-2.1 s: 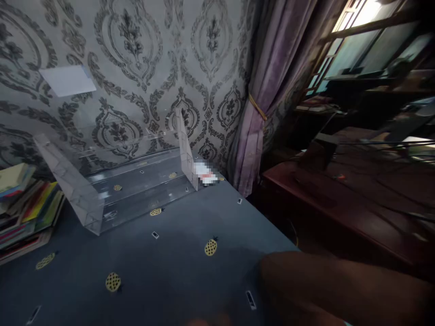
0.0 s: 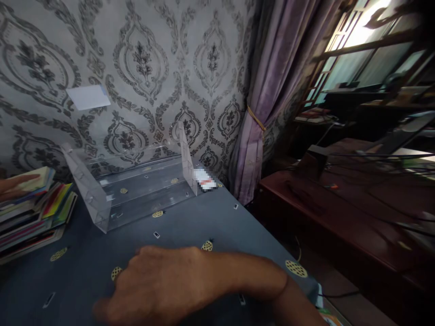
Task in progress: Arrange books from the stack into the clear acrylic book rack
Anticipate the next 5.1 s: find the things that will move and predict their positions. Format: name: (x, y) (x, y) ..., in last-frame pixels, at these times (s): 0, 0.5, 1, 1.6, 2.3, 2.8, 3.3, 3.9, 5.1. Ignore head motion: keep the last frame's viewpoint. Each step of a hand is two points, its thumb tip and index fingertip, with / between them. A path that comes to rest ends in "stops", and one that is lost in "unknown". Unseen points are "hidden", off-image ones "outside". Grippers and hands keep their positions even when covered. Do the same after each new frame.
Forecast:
cream and green paperback book: hidden hidden hidden (38, 322) (120, 295) (120, 295) (120, 295) (133, 289) (134, 291)
right hand: outside/(106, 321) (116, 325)/(113, 311) (84, 260)/(82, 253) (81, 267)/(96, 259) (186, 211)/(188, 206) (190, 201)/(192, 187) (191, 205)/(193, 189) (162, 248)/(154, 237) (153, 264)/(150, 243)

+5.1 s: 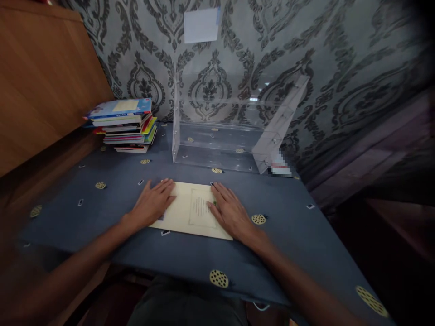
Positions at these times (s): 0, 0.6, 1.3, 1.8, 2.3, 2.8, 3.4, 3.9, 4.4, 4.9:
cream and green paperback book: (190, 210) (194, 219) (196, 219) (193, 217) (193, 214) (192, 215) (193, 216) (207, 212) (197, 199) (194, 209)
left hand: (174, 197)/(177, 187) (164, 197)/(171, 196) (170, 201)/(174, 195) (178, 206)/(177, 189) (180, 201)/(180, 186) (174, 203)/(180, 190) (174, 216)/(200, 226) (187, 212)/(191, 210) (180, 172)/(184, 175) (173, 185)/(173, 183)
right hand: (209, 203)/(207, 188) (221, 217)/(225, 227) (181, 190)/(180, 178) (197, 187)/(194, 176) (192, 257)/(191, 226) (219, 275)/(214, 242) (222, 264)/(215, 234) (235, 248)/(231, 212) (216, 202)/(212, 204) (215, 202)/(221, 212)

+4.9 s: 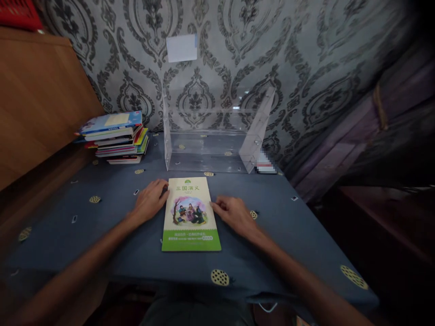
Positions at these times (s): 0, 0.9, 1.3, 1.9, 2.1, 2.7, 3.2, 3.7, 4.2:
left hand: (168, 191)/(168, 190) (170, 194)/(173, 191) (170, 194)/(173, 191) (169, 194)/(173, 191) (169, 195)/(173, 192) (170, 191)/(174, 188) (170, 186)/(174, 183) (170, 181)/(172, 180) (167, 184)/(172, 183)
right hand: (209, 204)/(216, 212) (200, 188)/(195, 179) (201, 217)/(194, 200) (171, 289)/(159, 264) (192, 276)/(179, 251) (202, 235)/(196, 210) (199, 225)/(194, 205) (194, 218)/(193, 198) (194, 210)/(193, 193)

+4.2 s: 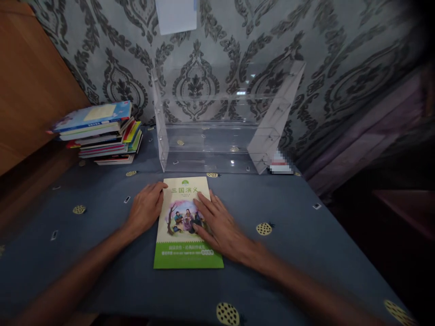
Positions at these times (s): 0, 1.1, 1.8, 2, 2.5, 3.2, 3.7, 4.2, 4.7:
cream and green paperback book: (188, 220) (186, 217) (185, 216) (185, 216) (183, 223) (166, 217) (162, 206) stops
left hand: (161, 192)/(168, 189) (168, 198)/(175, 198) (171, 201)/(178, 198) (172, 200)/(179, 198) (181, 202)/(182, 196) (182, 222)/(194, 204) (169, 222)/(187, 211) (197, 208)/(193, 199) (197, 208)/(194, 196)
right hand: (193, 225)/(192, 201) (200, 198)/(197, 185) (205, 200)/(201, 191) (210, 199)/(203, 195) (211, 203)/(204, 199) (212, 203)/(205, 196) (210, 205)/(202, 200) (213, 195)/(204, 190) (214, 194)/(205, 189)

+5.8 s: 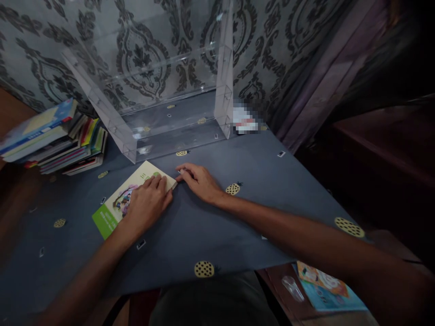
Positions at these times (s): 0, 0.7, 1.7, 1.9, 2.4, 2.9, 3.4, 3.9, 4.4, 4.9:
left hand: (168, 188)/(166, 180) (164, 197)/(164, 184) (124, 209)/(120, 199) (128, 208)/(121, 197) (135, 214)/(131, 199) (141, 239)/(144, 219) (138, 238)/(142, 223) (137, 238)/(144, 223) (135, 235)/(142, 222) (126, 214)/(131, 200)
right hand: (180, 171)/(172, 169) (176, 181)/(171, 181) (155, 184)/(147, 176) (155, 181)/(148, 173) (161, 179)/(153, 170) (162, 209)/(150, 205) (157, 218)/(143, 218) (155, 222)/(143, 224) (152, 239)/(141, 243) (157, 175)/(150, 170)

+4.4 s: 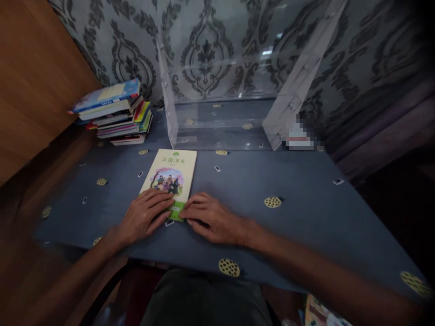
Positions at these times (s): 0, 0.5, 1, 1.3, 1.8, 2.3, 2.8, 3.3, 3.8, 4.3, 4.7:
cream and green paperback book: (169, 182) (170, 183) (170, 182) (170, 182) (163, 190) (162, 187) (164, 186) (163, 186) (162, 189) (160, 182) (164, 179)
left hand: (168, 212)/(177, 203) (162, 192)/(168, 180) (162, 192)/(168, 182) (162, 192)/(168, 182) (153, 190)/(157, 181) (191, 192)/(189, 181) (189, 189)/(190, 181) (191, 192)/(191, 182) (153, 198)/(157, 185) (158, 193)/(162, 181) (162, 216)/(163, 188)
right hand: (187, 220)/(175, 221) (194, 165)/(188, 159) (195, 179)/(186, 175) (195, 166)/(189, 159) (205, 170)/(197, 166) (208, 174)/(199, 169) (209, 172)/(200, 167) (208, 176)/(199, 172) (201, 187)/(191, 185) (193, 167)/(185, 162) (193, 166)/(184, 158)

